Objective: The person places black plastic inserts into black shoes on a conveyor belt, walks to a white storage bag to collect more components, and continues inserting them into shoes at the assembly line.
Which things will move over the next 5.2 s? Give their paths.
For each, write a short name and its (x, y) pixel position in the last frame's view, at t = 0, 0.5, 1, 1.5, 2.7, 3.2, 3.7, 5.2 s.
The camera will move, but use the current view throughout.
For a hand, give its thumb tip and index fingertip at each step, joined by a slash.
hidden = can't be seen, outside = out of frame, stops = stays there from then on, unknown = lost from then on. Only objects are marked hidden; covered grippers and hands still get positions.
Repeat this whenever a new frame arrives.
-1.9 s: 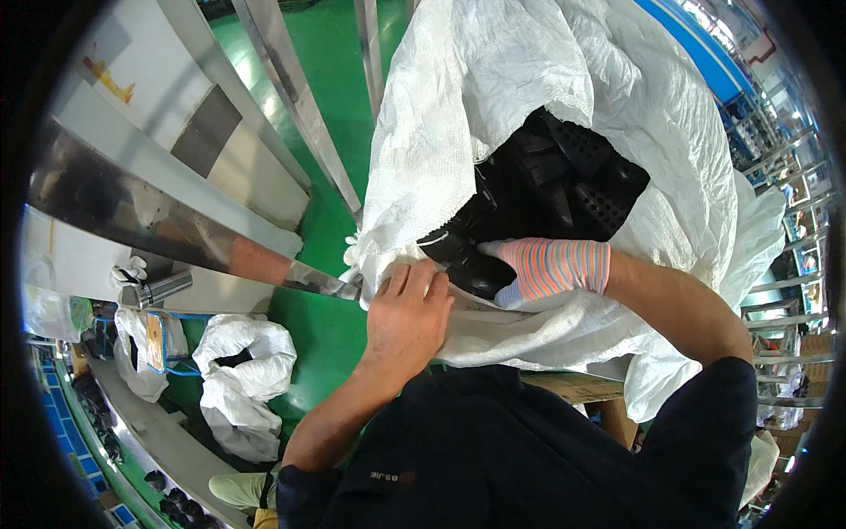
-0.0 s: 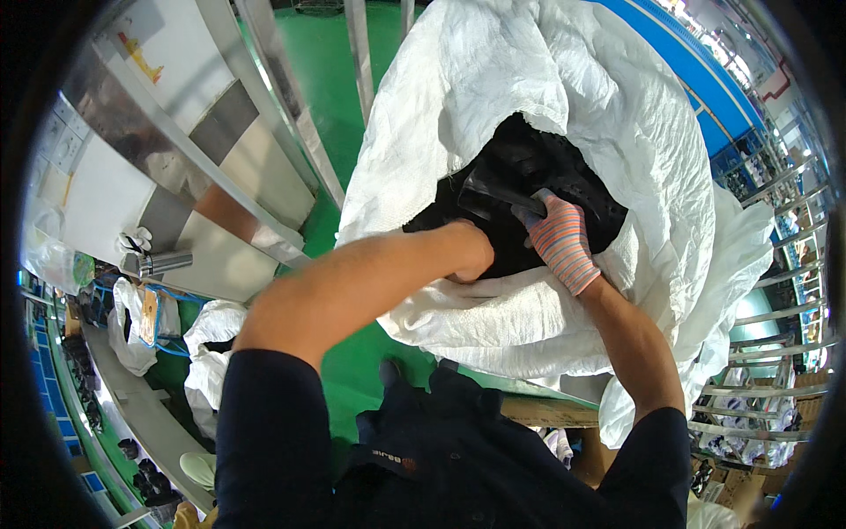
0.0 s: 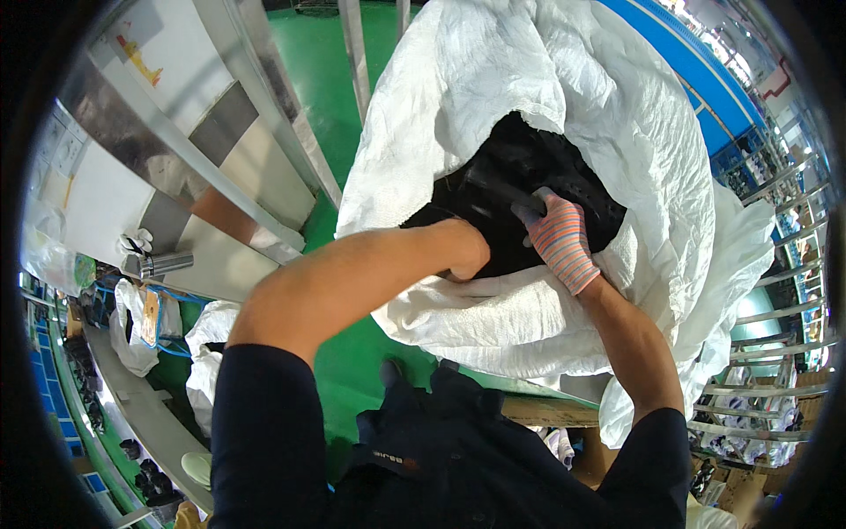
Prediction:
thick stack of black perforated inserts: (502, 196) (497, 185) (506, 161) (507, 151) (453, 242) (470, 229) (409, 236) (283, 162)
left hand: (453, 270)/(453, 268) (452, 272)/(451, 267) (491, 266)/(469, 254) (477, 249)/(452, 229) (407, 238)/(401, 206) (420, 217)/(420, 196) (353, 194)/(367, 185) (224, 150)/(281, 99)
right hand: (517, 211)/(526, 202) (511, 208)/(521, 197) (517, 185)/(528, 192) (521, 177)/(530, 186) (532, 234)/(560, 175) (478, 260)/(499, 194) (571, 203)/(567, 187) (565, 70)/(540, 49)

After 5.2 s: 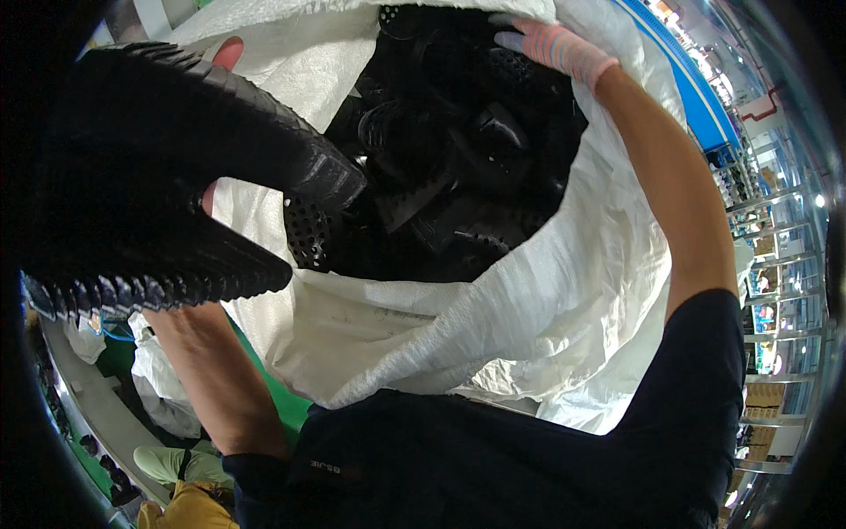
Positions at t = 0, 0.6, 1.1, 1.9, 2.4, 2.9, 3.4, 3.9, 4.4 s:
large white woven bag: (456, 198) (428, 190) (420, 195) (420, 195) (420, 195) (420, 195) (420, 195) (450, 206) (463, 219)
thick stack of black perforated inserts: (165, 172) (115, 165) (128, 164) (151, 169) (154, 182) (133, 159) (194, 151) (398, 392) (468, 430)
left hand: (105, 169)/(167, 95) (84, 230)/(137, 144) (59, 198)/(114, 110) (83, 195)/(144, 116) (100, 198)/(169, 121) (71, 212)/(134, 126) (96, 173)/(164, 109) (440, 383)/(446, 342) (470, 452)/(465, 409)
right hand: (530, 57)/(505, 32) (502, 31)/(492, 20) (472, 23)/(463, 9) (416, 145)/(417, 94) (387, 64)/(404, 38) (400, 61)/(396, 30) (479, 349)/(467, 295) (544, 358)/(556, 358) (568, 332)/(592, 327)

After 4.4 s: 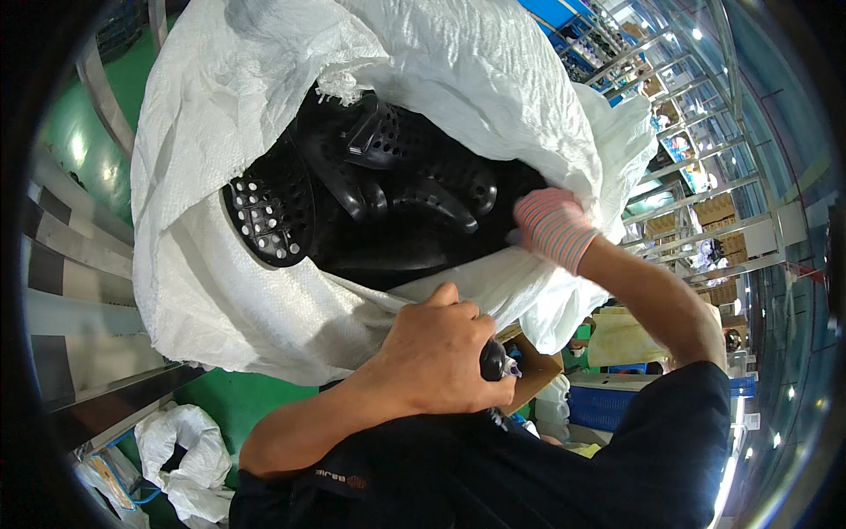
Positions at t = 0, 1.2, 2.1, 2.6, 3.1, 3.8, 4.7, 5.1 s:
large white woven bag: (370, 185) (382, 151) (382, 151) (382, 151) (407, 156) (431, 154) (380, 117) (387, 115)
thick stack of black perforated inserts: (486, 364) (419, 336) (409, 289) (385, 307) (374, 223) (393, 60) outside outside
black perforated plastic insert: hidden (469, 179) (469, 190) (446, 233) (439, 232) stops
left hand: (501, 382)/(472, 348) (379, 276)/(395, 209) (369, 250)/(349, 155) (351, 263)/(365, 209) (379, 88)/(433, 102) outside unknown
right hand: (515, 236)/(534, 223) (468, 288)/(428, 221) (484, 253)/(490, 174) (478, 270)/(468, 203) (541, 81)/(532, 75) outside outside (488, 27)/outside

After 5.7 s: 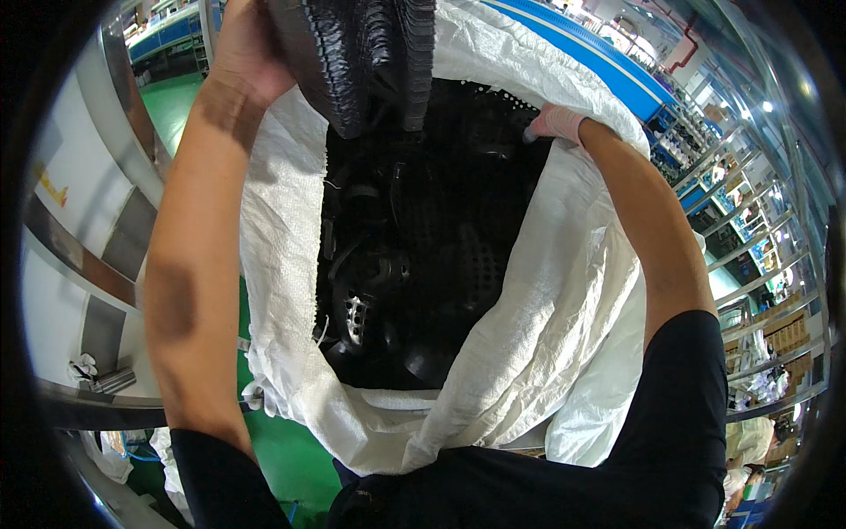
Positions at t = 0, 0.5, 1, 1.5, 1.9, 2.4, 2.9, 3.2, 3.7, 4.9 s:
large white woven bag: (436, 245) (452, 254) (420, 255) (405, 274) (407, 256) (407, 256) (407, 256) (407, 256) (407, 256) hidden
thick stack of black perforated inserts: (360, 56) (387, 70) (322, 78) (300, 102) (289, 440) (374, 390) (369, 386) (309, 469) outside hidden
small stack of black perforated inserts: hidden hidden hidden hidden hidden hidden (389, 250) (473, 206) hidden hidden
black perforated plastic insert: hidden hidden hidden hidden (337, 347) (344, 321) (365, 307) (288, 325) outside hidden
left hand: outside outside outside outside (224, 344)/(253, 261) (357, 335)/(324, 296) (320, 323)/(341, 293) (232, 445)/(274, 345) outside/(206, 520) unknown
right hand: (519, 136)/(543, 124) (532, 154)/(509, 96) (490, 158)/(488, 110) (392, 246)/(361, 207) (432, 291)/(390, 262) (422, 298)/(335, 271) (400, 264)/(382, 233) (451, 201)/(402, 150) (282, 411)/(287, 388) unknown

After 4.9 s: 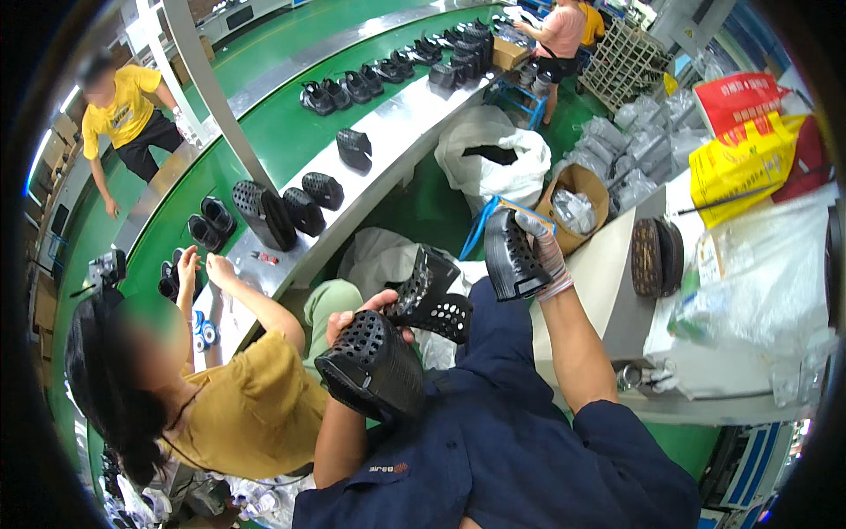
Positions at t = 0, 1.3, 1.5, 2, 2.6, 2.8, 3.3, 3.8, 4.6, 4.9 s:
thick stack of black perforated inserts: (370, 366) (417, 86) (410, 83) (389, 86) (406, 74) (411, 78) (407, 99) (396, 119) (403, 105) (413, 85)
small stack of black perforated inserts: (513, 254) (424, 113) (417, 117) (437, 103) (451, 71) stops
black perforated plastic insert: (430, 291) (420, 75) (412, 75) (403, 76) (423, 64) (425, 67) (417, 88) (405, 92) (412, 97) (452, 63)
left hand: (344, 315)/(395, 295) (387, 92)/(405, 93) (380, 88)/(398, 89) (370, 87)/(391, 90) (389, 72)/(411, 80) (393, 76)/(413, 82) (380, 92)/(393, 92) (367, 126)/(382, 120) (388, 101)/(392, 106) (393, 84)/(406, 87)
right hand: (518, 215)/(503, 213) (426, 112)/(434, 92) (423, 120)/(428, 100) (447, 92)/(451, 83) (452, 72)/(453, 63) (431, 69)/(419, 76) (428, 87)/(416, 94) (415, 97)/(406, 95) (426, 106)/(411, 95) (460, 77)/(461, 63)

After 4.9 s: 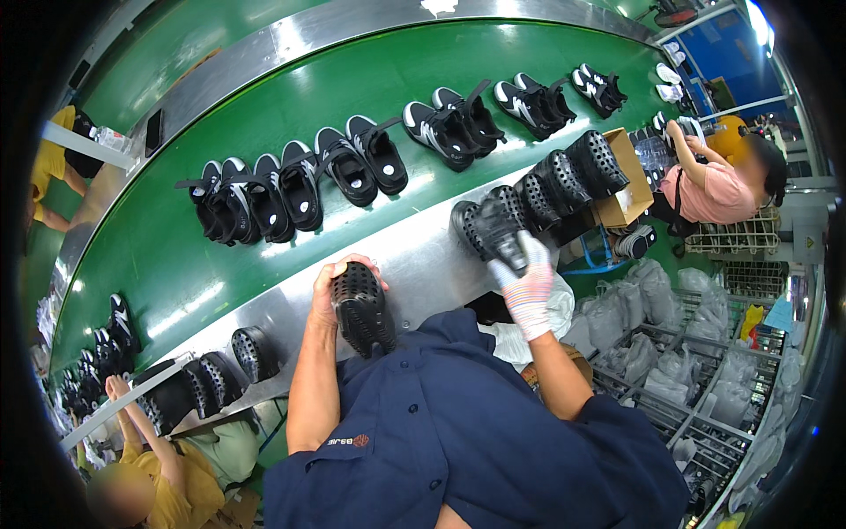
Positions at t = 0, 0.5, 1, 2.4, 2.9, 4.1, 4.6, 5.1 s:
thick stack of black perforated inserts: (361, 309) (402, 269) (414, 289) (453, 263) stops
black perforated plastic insert: (498, 233) (516, 210) (516, 210) (516, 210) (516, 210) hidden hidden hidden
pair of black and grey sneakers: (361, 160) (361, 160) (361, 160) (352, 159) (400, 109) (379, 119) (379, 119) hidden
pair of black and grey sneakers: (453, 128) (453, 128) (453, 128) (445, 131) (468, 121) (424, 120) (424, 120) hidden
pair of black and grey sneakers: (225, 202) (225, 202) (225, 202) (225, 202) (225, 202) (289, 166) (284, 182) (284, 182)
pair of black and grey sneakers: (287, 192) (287, 192) (287, 192) (287, 192) (287, 192) (356, 131) (324, 162) (324, 162)
left hand: (337, 266)/(370, 261) (381, 241)/(393, 234) (403, 260)/(414, 249) (393, 204)/(372, 173) (441, 152)/(433, 142) (341, 184)/(331, 173) (277, 406)/(262, 412) (447, 421)/(449, 420)
right hand: (493, 266)/(518, 235) (506, 249)/(536, 223) (404, 268)/(393, 254) (462, 148)/(478, 131) (480, 130)/(492, 131) (380, 165)/(368, 144) (352, 273)/(337, 261) (373, 418)/(366, 402)

